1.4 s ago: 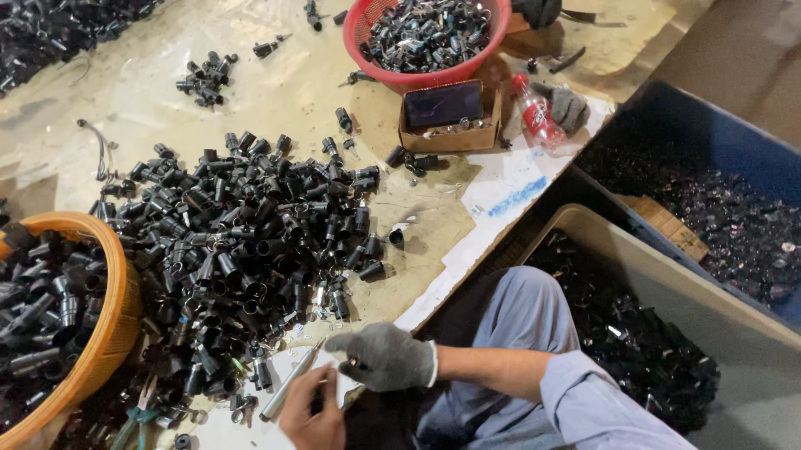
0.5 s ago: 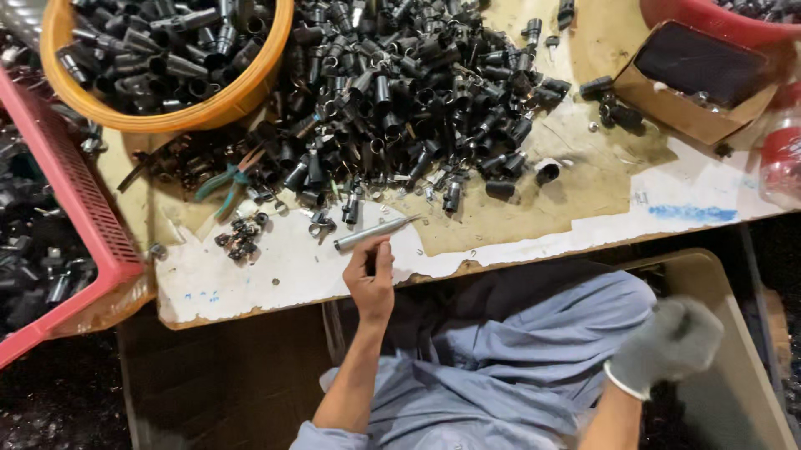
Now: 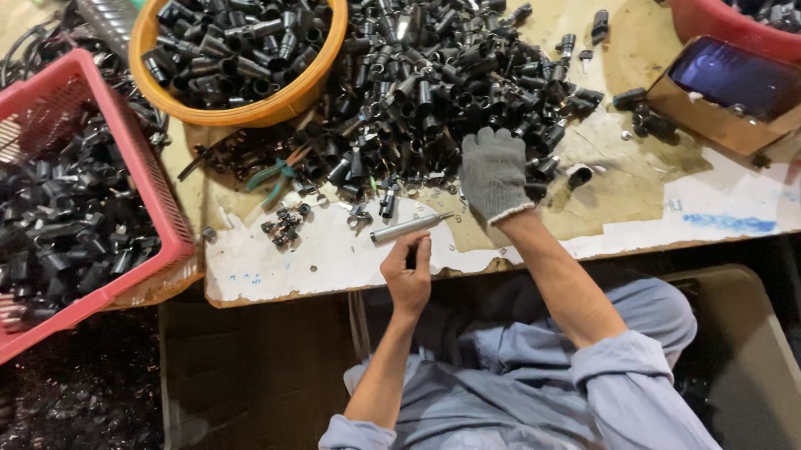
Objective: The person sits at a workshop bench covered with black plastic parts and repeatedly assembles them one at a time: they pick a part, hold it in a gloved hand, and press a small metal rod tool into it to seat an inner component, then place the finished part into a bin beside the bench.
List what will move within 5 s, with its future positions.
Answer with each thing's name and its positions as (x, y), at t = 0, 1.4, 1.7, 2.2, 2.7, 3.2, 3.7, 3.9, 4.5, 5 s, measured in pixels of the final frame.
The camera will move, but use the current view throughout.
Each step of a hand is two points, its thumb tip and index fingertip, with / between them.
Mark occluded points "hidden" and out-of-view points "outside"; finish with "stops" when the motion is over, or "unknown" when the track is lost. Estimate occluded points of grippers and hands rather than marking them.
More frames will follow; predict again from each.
black plastic lock housing: hidden (520, 225) (519, 229) (531, 215) (523, 210) (515, 232) (523, 220) (524, 220) (527, 213) (543, 251)
left hand: (426, 238)/(425, 233) (405, 239)/(406, 234) (405, 237)/(406, 231) (403, 240)/(405, 234) (397, 241)/(397, 238) (421, 238)/(419, 231) (456, 227)/(454, 220) (455, 227)/(454, 218) (462, 231)/(457, 210) (463, 288)/(467, 274)
right hand: (465, 160)/(469, 148) (503, 219)/(514, 219) (500, 224)/(511, 223) (515, 205)/(516, 211) (510, 213)/(516, 202) (496, 225)/(507, 227) (500, 212)/(509, 218) (499, 212)/(510, 217) (505, 209)/(514, 207) (530, 262)/(506, 255)

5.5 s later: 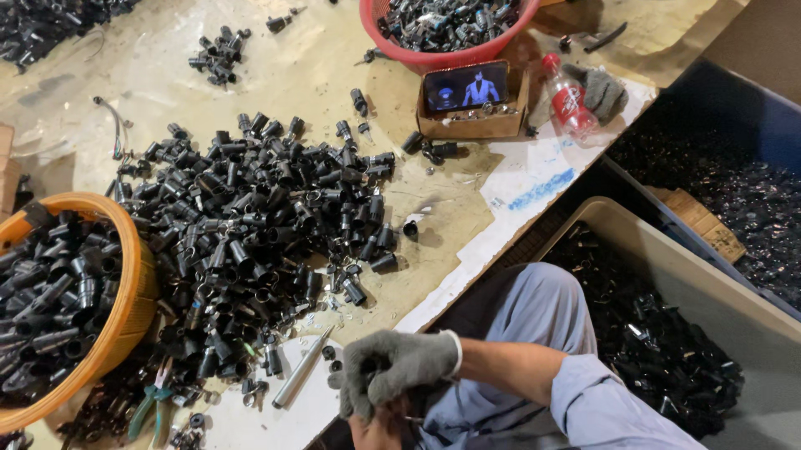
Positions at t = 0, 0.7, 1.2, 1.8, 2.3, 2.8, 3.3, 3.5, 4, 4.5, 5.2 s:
black plastic lock housing: (373, 366) (361, 394) (373, 401) (384, 353) hidden hidden hidden hidden (373, 351) hidden hidden
thin metal rod tool: (411, 419) hidden hidden (373, 401) (351, 401) (375, 394) (403, 377) (402, 381) hidden hidden hidden
left hand: (382, 393)/(370, 371) (383, 403)/(369, 382) (411, 410)/(395, 391) (347, 418)/(370, 411) (344, 416)/(327, 402) (376, 408)/(387, 408) (405, 388)/(400, 407) (406, 390)/(403, 410) (422, 400)/(422, 393) (383, 398)/(392, 400) (395, 379)/(403, 372)
right hand: (374, 402)/(360, 394) (361, 427)/(351, 413) (366, 434)/(367, 429) (377, 366)/(375, 358) (366, 405)/(375, 395) (368, 352)/(372, 353) (379, 297)/(388, 309) (377, 307)/(380, 318) (356, 366)/(366, 372) (364, 339)/(370, 348) (379, 310)/(384, 322)

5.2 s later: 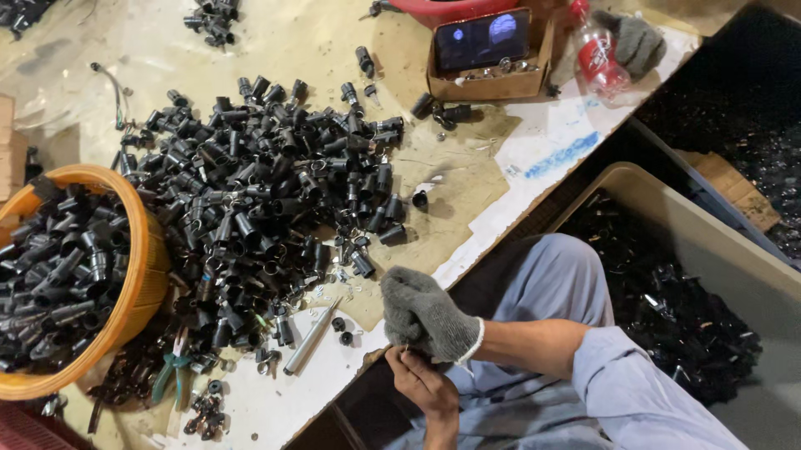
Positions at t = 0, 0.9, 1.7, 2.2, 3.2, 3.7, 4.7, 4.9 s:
black plastic lock housing: hidden (375, 362) (420, 242) (397, 281) hidden hidden hidden hidden
small black round insert: (345, 337) (345, 337) (345, 337) (343, 350) (358, 389) (360, 385) hidden hidden
small black round insert: (338, 324) (338, 324) (338, 324) (338, 324) (338, 324) (338, 324) (331, 332) (319, 348)
left hand: (404, 350)/(413, 343) (400, 379)/(395, 367) (360, 358)/(348, 352) (352, 344)/(335, 341) (381, 366)/(371, 364) (383, 371)/(378, 362) (342, 329)/(324, 321) (330, 335)/(316, 336)
right hand: (388, 285)/(393, 296) (378, 391)/(365, 386) (400, 255)/(406, 243) (378, 280)/(376, 266) (396, 375)/(358, 346) (390, 378)/(346, 348) (475, 267)/(480, 255) (373, 259)/(369, 243)

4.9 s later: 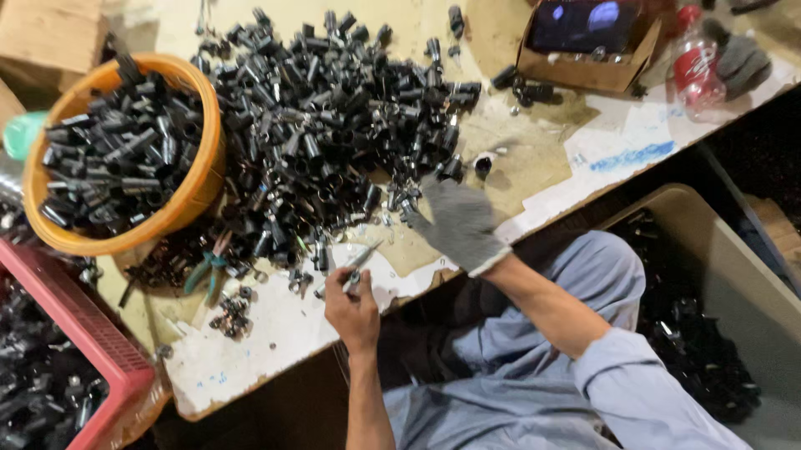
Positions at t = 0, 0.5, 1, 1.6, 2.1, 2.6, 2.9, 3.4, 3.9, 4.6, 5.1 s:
black plastic lock housing: (411, 210) (408, 204) (446, 191) (412, 278) (419, 235) (418, 274) (410, 286) (398, 305) (407, 301) (415, 290) (424, 301)
small black round insert: (352, 280) (346, 283) (341, 298) (366, 289) (368, 267) hidden hidden hidden hidden hidden hidden
left hand: (365, 272)/(351, 269) (353, 276)/(341, 259) (353, 282)/(338, 282) (369, 298)/(357, 293) (378, 266)/(369, 259) (407, 304)/(402, 295) (369, 323)/(382, 309) (390, 331)/(381, 313) (412, 329)/(407, 320) (349, 329)/(364, 322) (360, 327)/(364, 314)
right hand: (425, 209)/(428, 192) (410, 214)/(419, 199) (436, 203)/(431, 190) (392, 277)/(411, 272) (403, 238)/(412, 228) (404, 277)/(396, 279) (406, 305)/(398, 306) (400, 334)/(392, 321) (392, 312)/(404, 319) (404, 303)/(403, 297) (399, 310)/(404, 308)

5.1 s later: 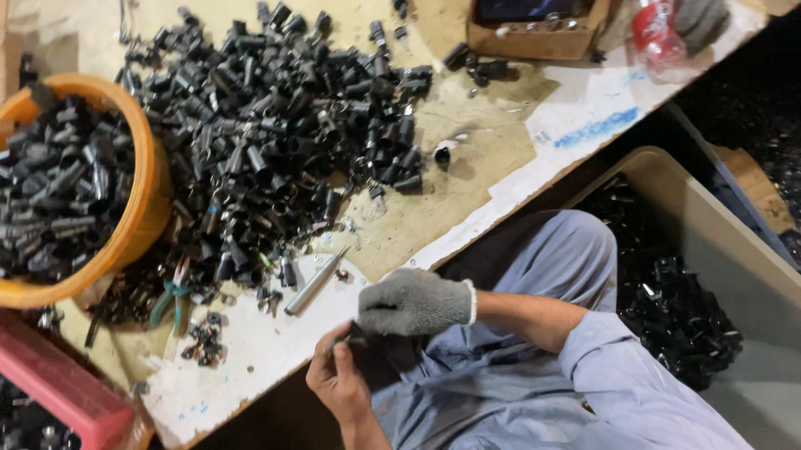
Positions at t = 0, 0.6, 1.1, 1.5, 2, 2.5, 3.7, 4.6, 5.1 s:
black plastic lock housing: (393, 310) (403, 323) (428, 260) (427, 270) (400, 276) (384, 309) (387, 314) (415, 262) (398, 256)
thin metal rod tool: (344, 337) (382, 338) (408, 296) (416, 293) (411, 297) hidden hidden hidden hidden
left hand: (335, 340)/(338, 326) (393, 335)/(395, 332) (412, 301)/(404, 313) (422, 294)/(413, 306) (423, 298)/(425, 300) (421, 326)/(423, 328) (415, 318)/(394, 297) (353, 273)/(329, 267) (335, 291)/(321, 290)
right hand: (366, 324)/(373, 320) (390, 335)/(394, 329) (415, 208)/(416, 224) (411, 217)/(408, 229) (394, 256)/(384, 249) (389, 337)/(380, 325) (390, 331)/(380, 317) (388, 262)/(398, 261) (397, 218)/(392, 235)

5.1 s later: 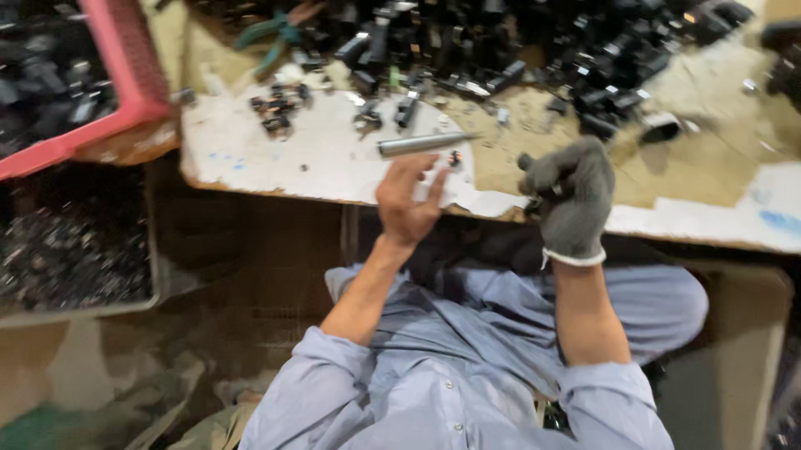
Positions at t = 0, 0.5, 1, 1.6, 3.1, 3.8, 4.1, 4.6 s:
silver pointed tool: (423, 143) (423, 143) (423, 143) (430, 140) (512, 188) (517, 193) stops
black plastic lock housing: (553, 194) (554, 188) (541, 200) (587, 156) (566, 175) stops
left hand: (446, 168)/(436, 156) (513, 211)/(500, 189) (526, 214)/(513, 206) (508, 134)/(501, 124) (490, 210)/(497, 186) (497, 217)/(509, 188) stops
right hand: (599, 161)/(563, 168) (617, 165)/(568, 158) (538, 178)/(540, 186) (604, 144)/(604, 139) (598, 144)/(573, 156) (599, 143)/(570, 163) stops

